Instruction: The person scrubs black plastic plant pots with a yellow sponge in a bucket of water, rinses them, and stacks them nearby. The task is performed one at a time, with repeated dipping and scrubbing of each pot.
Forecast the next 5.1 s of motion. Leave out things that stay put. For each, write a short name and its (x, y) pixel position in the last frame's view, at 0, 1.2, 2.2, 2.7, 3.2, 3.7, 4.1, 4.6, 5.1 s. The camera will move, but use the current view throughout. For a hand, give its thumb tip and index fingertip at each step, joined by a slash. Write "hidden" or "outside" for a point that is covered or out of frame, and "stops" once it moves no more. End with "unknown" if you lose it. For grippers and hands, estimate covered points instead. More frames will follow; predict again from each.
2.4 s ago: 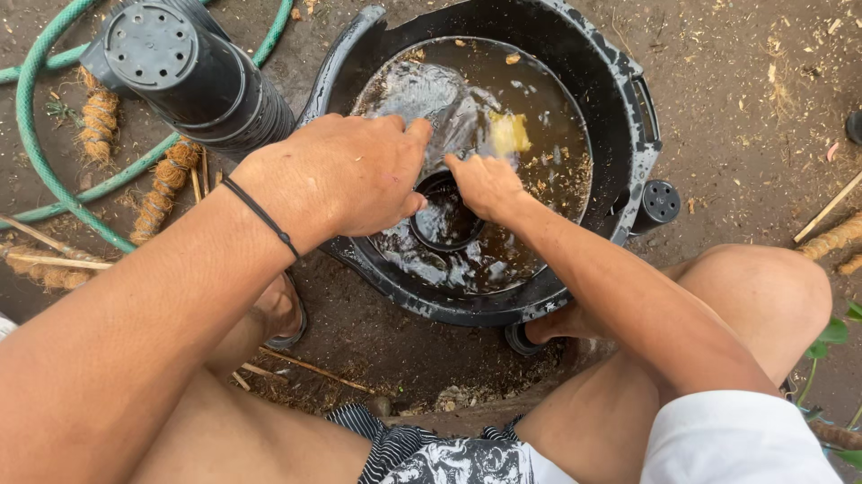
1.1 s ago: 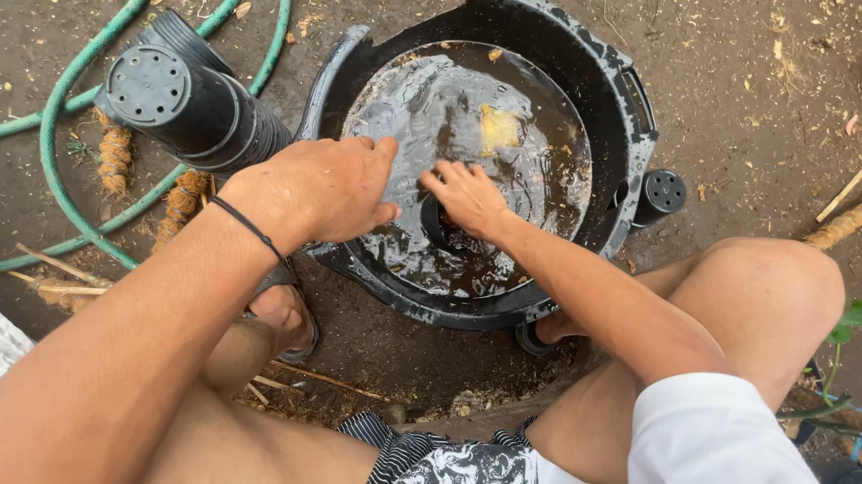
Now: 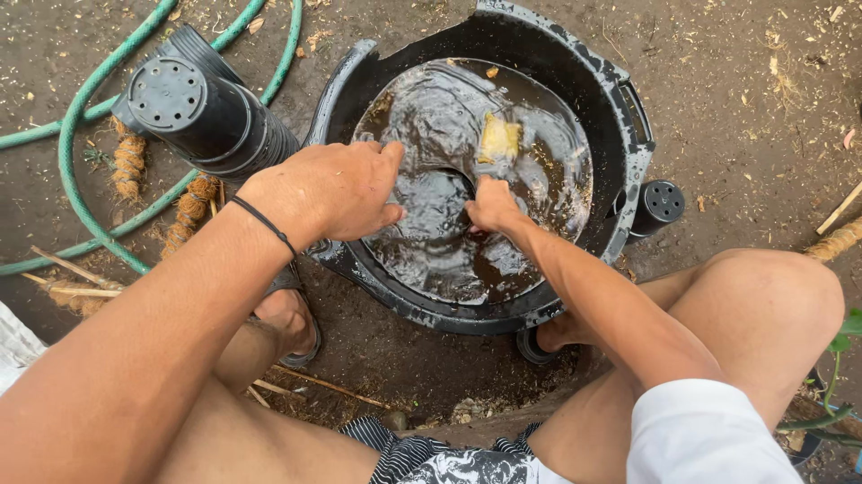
black plastic plant pot: (447, 199) (446, 96) (688, 203) (659, 199) (655, 201) (674, 201) stops
dusty black plastic plant pot: (186, 108) (186, 108) (186, 108) (186, 108) (186, 108) (210, 99) (240, 29) (393, 41) (366, 57)
left hand: (399, 214)/(383, 162) (460, 140)/(405, 51) unknown
right hand: (465, 203)/(484, 191) (516, 152)/(494, 116) (685, 199)/(750, 192) (656, 218)/(681, 192) (659, 199)/(659, 177) (597, 157)/(594, 111) (511, 157)/(502, 115) (440, 93)/(435, 100) (397, 99)/(404, 117)

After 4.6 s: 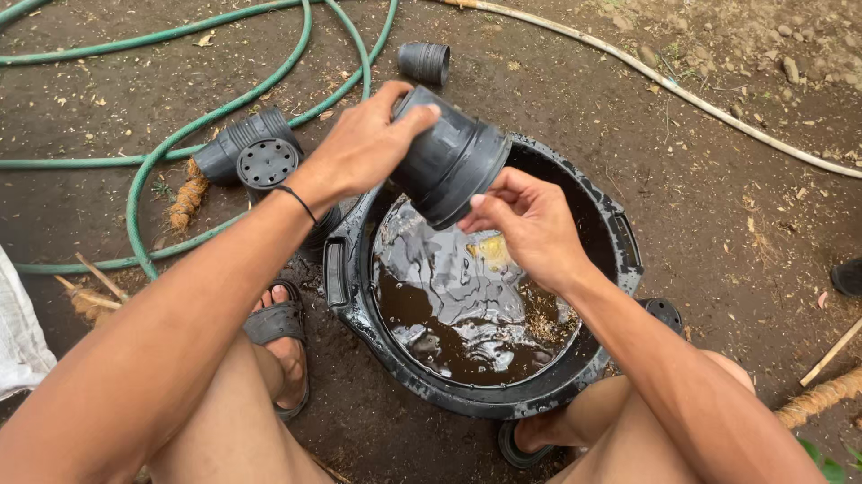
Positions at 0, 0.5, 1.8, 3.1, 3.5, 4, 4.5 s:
dusty black plastic plant pot: (446, 156) (422, 162) (457, 104) (476, 102) (464, 82) (476, 98) (486, 94)
left hand: (433, 108)/(414, 94) (419, 98)/(411, 117) (453, 42)/(450, 72) (475, 56)/(469, 85) (438, 36)/(441, 37) (476, 59)/(469, 81) (471, 55)/(471, 74)
right hand: (474, 197)/(469, 201) (441, 196)/(442, 209) (453, 169)/(443, 161) (458, 153)/(448, 165) (529, 125)/(504, 126) (481, 147)/(473, 162) (501, 154)/(483, 158)

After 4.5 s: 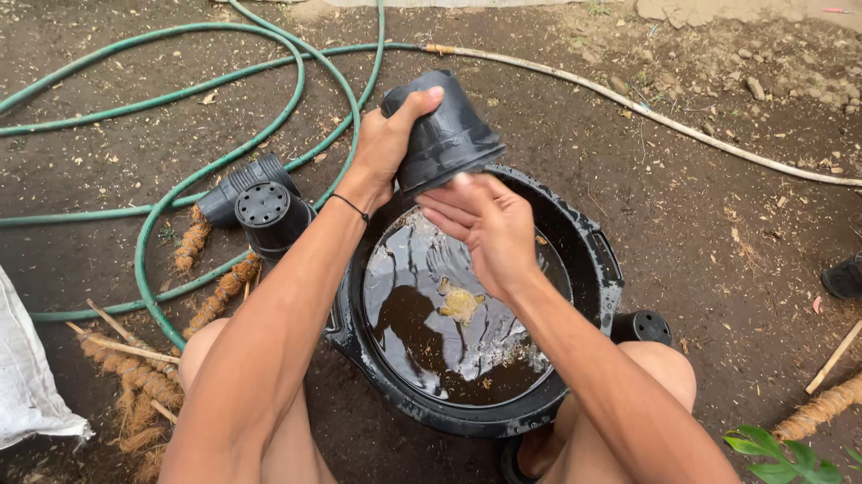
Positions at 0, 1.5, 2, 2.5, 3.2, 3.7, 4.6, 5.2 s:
black plastic plant pot: hidden (480, 155) (477, 141) (441, 161) (438, 166) (414, 163) (421, 223) (437, 225)
dusty black plastic plant pot: (442, 130) (261, 172) (266, 199) (269, 213) stops
yellow sponge: (459, 304) (459, 304) (459, 304) (459, 304) (459, 304) (421, 335) (489, 208) (457, 196)
left hand: (432, 98)/(437, 114) (296, 183)/(219, 129) (269, 240)/(245, 196) (370, 231)/(351, 153) (428, 168)/(396, 127) (435, 193)/(394, 111) (431, 258)/(424, 179) (454, 254)/(446, 186)
right hand: (465, 181)/(449, 186) (514, 198)/(499, 193) (518, 198)/(510, 171) (476, 227)/(454, 214) (444, 212)/(449, 191) (446, 370)/(412, 324) (489, 221)/(504, 201) (462, 203)/(473, 200)

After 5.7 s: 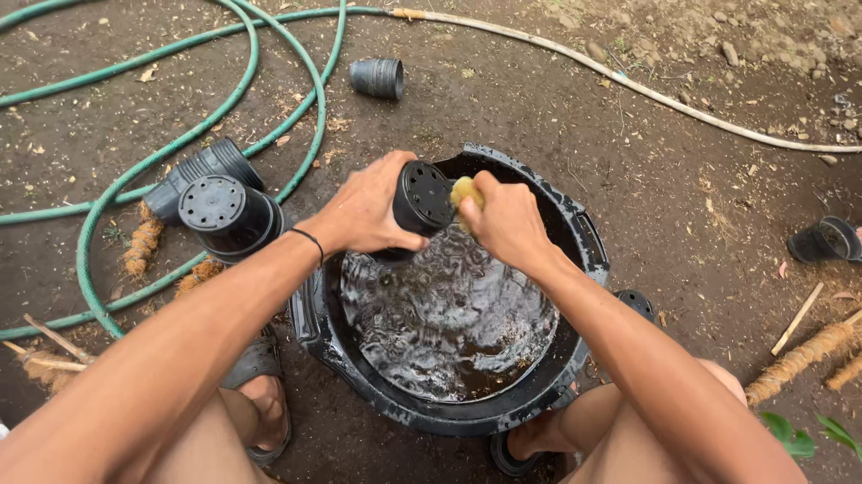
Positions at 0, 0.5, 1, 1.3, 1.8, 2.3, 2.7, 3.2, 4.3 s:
black plastic plant pot: (415, 206) (414, 213) (403, 165) (402, 164) (424, 176) (407, 177) (401, 150) (423, 174) (444, 150)
yellow sponge: (466, 195) (440, 193) (450, 192) (452, 177) (462, 173) (472, 168) (468, 163) (494, 158) (523, 146)
left hand: (424, 244)/(416, 162) (430, 247)/(424, 165) (423, 148)/(372, 139) (415, 135)/(369, 144) (386, 136)/(424, 154) (423, 152)/(417, 144) (426, 137)/(375, 101) (425, 197)/(404, 97) (421, 132)/(414, 125)
right hand: (458, 195)/(472, 192) (442, 194)/(456, 190) (444, 197)/(458, 184) (450, 187)/(459, 177) (454, 182)/(446, 179) (464, 169)/(467, 167) (461, 161)/(461, 162) (483, 149)/(474, 155) (502, 143)/(503, 145)

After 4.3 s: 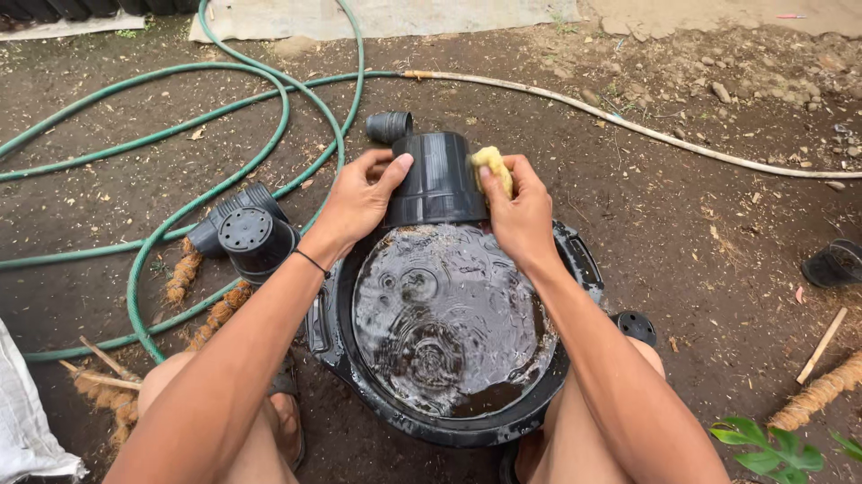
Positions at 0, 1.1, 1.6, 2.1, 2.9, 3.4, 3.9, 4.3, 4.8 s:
black plastic plant pot: (434, 179) (398, 169) (454, 199) (433, 196) (447, 191) (472, 218) (420, 213) (398, 210) (406, 248)
yellow sponge: (492, 169) (437, 188) (422, 203) (420, 203) (490, 207) (457, 240) (431, 265) (467, 307) (464, 290)
left hand: (412, 164)/(409, 160) (344, 132)/(401, 134) (405, 158)/(451, 169) (395, 162)/(446, 179) (391, 157)/(451, 176) (414, 185)/(462, 197) (376, 166)/(420, 190) (364, 162)/(391, 198) (390, 192)/(393, 229)
right hand: (481, 171)/(484, 173) (437, 208)/(453, 170) (433, 217)/(422, 207) (428, 227)/(430, 217) (492, 214)/(497, 192) (444, 210)/(443, 207) (462, 277)/(434, 269) (484, 304)/(466, 291) (445, 258)/(435, 220)

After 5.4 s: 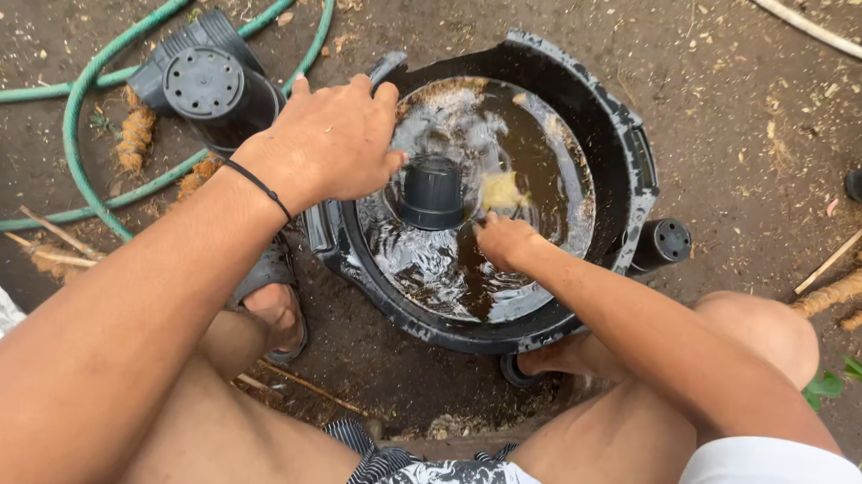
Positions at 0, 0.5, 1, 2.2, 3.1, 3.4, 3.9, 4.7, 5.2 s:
black plastic plant pot: (432, 192) (421, 212) (436, 195) (465, 126) (642, 132) (634, 147) (608, 134) (716, 201) (659, 120)
left hand: (399, 157)/(379, 101) (405, 180)/(396, 122) (411, 172)/(399, 116) (454, 184)/(422, 69) (468, 162)/(501, 86) (486, 136)/(491, 118) (483, 129)/(474, 118) (484, 148)/(487, 144) (451, 145)/(428, 135)
right hand: (495, 243)/(476, 219) (438, 234)/(428, 185) (468, 196)/(468, 168) (502, 135)/(511, 123) (511, 204)/(536, 81) (510, 205)/(546, 79) (504, 201)/(534, 78) (567, 223)/(533, 102) (573, 166)/(615, 47)

